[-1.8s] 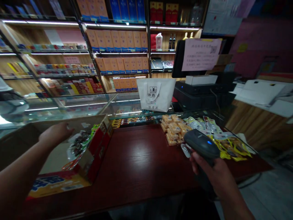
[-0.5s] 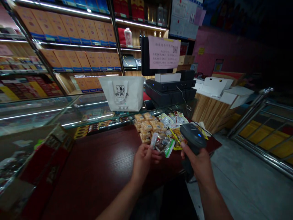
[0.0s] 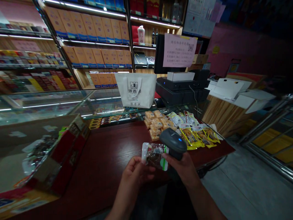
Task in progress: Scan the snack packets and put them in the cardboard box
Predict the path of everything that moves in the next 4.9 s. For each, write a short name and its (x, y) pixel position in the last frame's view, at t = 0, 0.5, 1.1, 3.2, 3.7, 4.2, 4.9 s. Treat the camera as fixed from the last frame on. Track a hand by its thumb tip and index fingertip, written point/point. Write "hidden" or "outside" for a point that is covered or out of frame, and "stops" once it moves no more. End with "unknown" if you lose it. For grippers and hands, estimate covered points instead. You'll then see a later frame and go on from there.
black handheld barcode scanner: (174, 147) (173, 146) (167, 150) (161, 152) (164, 151) (168, 150) (212, 143)
clear dark snack packet with green edge: (155, 156) (150, 160) (129, 148) (3, 138) (25, 149) (40, 145) hidden
left hand: (148, 159)/(145, 161) (144, 167)/(142, 169) (126, 157)/(122, 160) outside (23, 148)/(17, 147) (34, 134)/(31, 137) (170, 146)/(166, 148)
right hand: (163, 154)/(165, 152) (162, 154)/(165, 145) (157, 155)/(158, 163) (152, 163)/(158, 179) unknown

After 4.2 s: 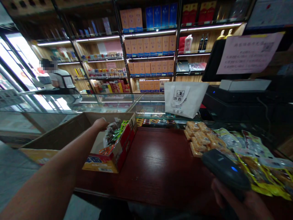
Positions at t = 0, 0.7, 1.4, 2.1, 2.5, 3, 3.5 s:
black handheld barcode scanner: (225, 172) outside (290, 185) (221, 170) (229, 170) (224, 171) (209, 181)
clear dark snack packet with green edge: hidden (233, 163) (228, 168) (198, 180) (200, 184) (191, 173) (170, 154)
left hand: (113, 119)/(112, 121) (222, 167)/(214, 167) (221, 166)/(210, 168) (192, 179)/(184, 177) (194, 183)/(181, 183) (185, 175)/(178, 174) (166, 159)/(162, 159)
right hand: (213, 180)/(219, 203) outside/(290, 189) (269, 179)/(265, 186) (209, 182)/(207, 173) (210, 178)/(212, 170) (209, 174)/(210, 173) (199, 190)/(201, 200)

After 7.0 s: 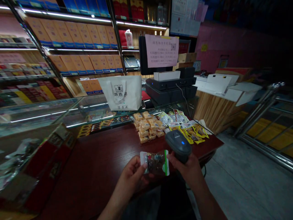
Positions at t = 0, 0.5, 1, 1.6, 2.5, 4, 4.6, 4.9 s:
black handheld barcode scanner: (179, 148) (155, 148) (143, 160) (128, 166) hidden (183, 140) (209, 143) (205, 141)
clear dark snack packet with green edge: (155, 163) (142, 178) (110, 158) (98, 159) outside hidden hidden hidden
left hand: (150, 163)/(145, 168) (129, 181)/(124, 187) (98, 167)/(97, 174) (86, 170)/(87, 176) outside (101, 152)/(103, 152) unknown
right hand: (167, 155)/(172, 157) (145, 160)/(148, 156) (132, 171)/(137, 178) (116, 179)/(124, 190) unknown

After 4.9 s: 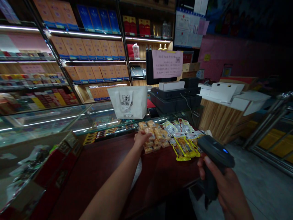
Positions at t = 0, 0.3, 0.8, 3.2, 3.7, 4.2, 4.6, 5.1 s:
black handheld barcode scanner: (214, 156) (199, 157) (166, 157) hidden hidden (167, 159) (199, 153) (211, 156)
golden pastry in clear wrapper: (147, 136) (147, 135) (145, 162) outside outside outside stops
golden pastry in clear wrapper: hidden hidden hidden (156, 142) (156, 142) (156, 142) (156, 142) (159, 133)
right hand: (202, 158)/(199, 160) (188, 158)/(186, 164) (152, 165)/(159, 174) unknown

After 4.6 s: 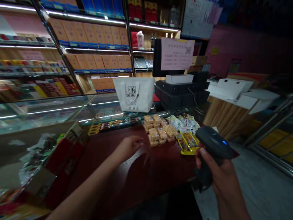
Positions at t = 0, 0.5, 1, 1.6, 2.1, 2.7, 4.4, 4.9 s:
black handheld barcode scanner: (213, 149) (225, 152) (198, 149) (173, 153) (165, 161) (156, 170) hidden hidden
golden pastry in clear wrapper: (162, 133) (164, 127) (164, 143) (149, 158) (126, 149) (122, 150) hidden outside
left hand: (144, 143)/(145, 141) (173, 137)/(168, 120) (172, 154)/(154, 132) (136, 160)/(138, 154) (114, 155)/(112, 149) (110, 157)/(108, 151) unknown
right hand: (198, 149)/(197, 150) (209, 152)/(206, 154) (186, 151)/(186, 157) (160, 162)/(164, 167) unknown

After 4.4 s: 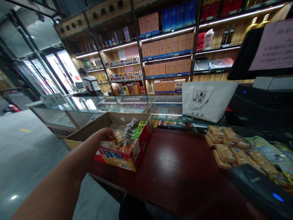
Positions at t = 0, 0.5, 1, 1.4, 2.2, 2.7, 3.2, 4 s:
black handheld barcode scanner: hidden hidden (292, 205) outside outside outside (285, 192) (260, 196)
golden pastry in clear wrapper: (224, 153) (224, 153) (224, 153) (224, 153) (232, 149) (252, 182) (227, 167) (198, 149)

